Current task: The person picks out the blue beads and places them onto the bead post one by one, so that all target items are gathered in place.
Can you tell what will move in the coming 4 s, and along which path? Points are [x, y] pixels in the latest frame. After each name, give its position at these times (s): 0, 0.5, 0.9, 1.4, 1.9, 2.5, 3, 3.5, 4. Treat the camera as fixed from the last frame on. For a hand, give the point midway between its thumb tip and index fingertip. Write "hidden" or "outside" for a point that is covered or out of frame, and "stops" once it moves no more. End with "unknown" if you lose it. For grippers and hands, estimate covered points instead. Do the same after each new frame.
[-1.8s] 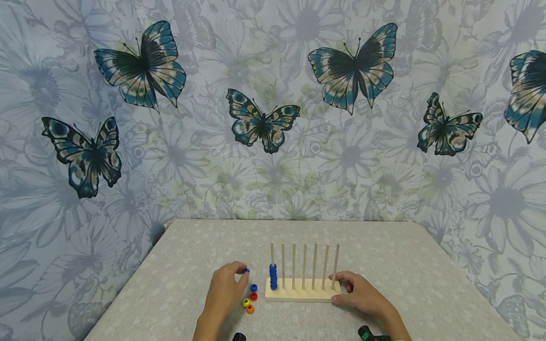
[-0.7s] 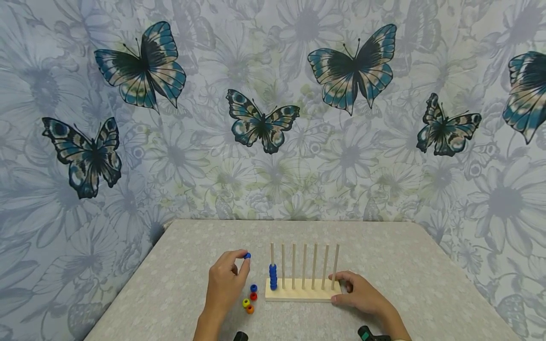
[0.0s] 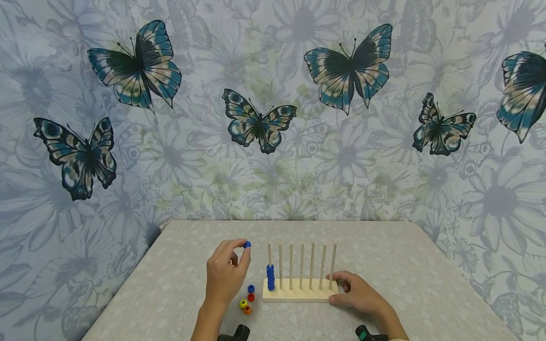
blue bead: [247, 244] [250, 236] [259, 232] [264, 233] [268, 237] [269, 241] [269, 243] [270, 246] [270, 265]
left hand: [242, 245] [245, 237] [253, 232] [258, 233] [262, 237] [265, 241] stops

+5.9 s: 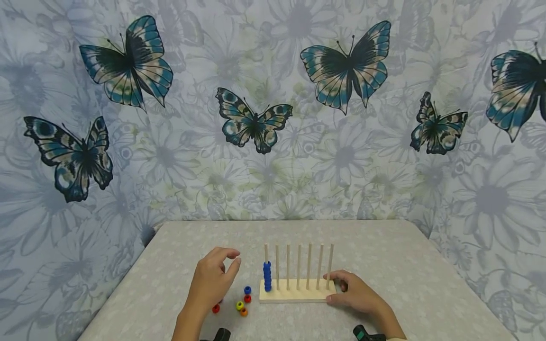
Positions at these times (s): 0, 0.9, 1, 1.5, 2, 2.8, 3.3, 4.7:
blue bead: [247, 290] [247, 290] [247, 290] [247, 290] [247, 290] [247, 290] [242, 292] [236, 280]
left hand: [234, 257] [228, 281] [229, 283] [233, 290] [234, 288] [234, 292] [234, 293] [228, 282]

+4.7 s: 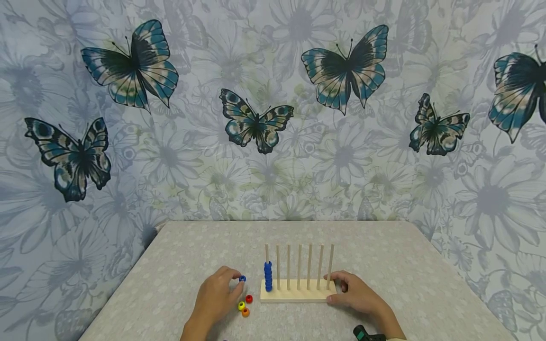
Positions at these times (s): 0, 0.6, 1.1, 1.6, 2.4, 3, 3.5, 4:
blue bead: [242, 278] [241, 270] [241, 261] [245, 249] [252, 240] [261, 241] [263, 242] [266, 243]
left hand: [236, 280] [234, 272] [235, 263] [238, 251] [246, 243] [254, 244] [256, 245] [258, 246]

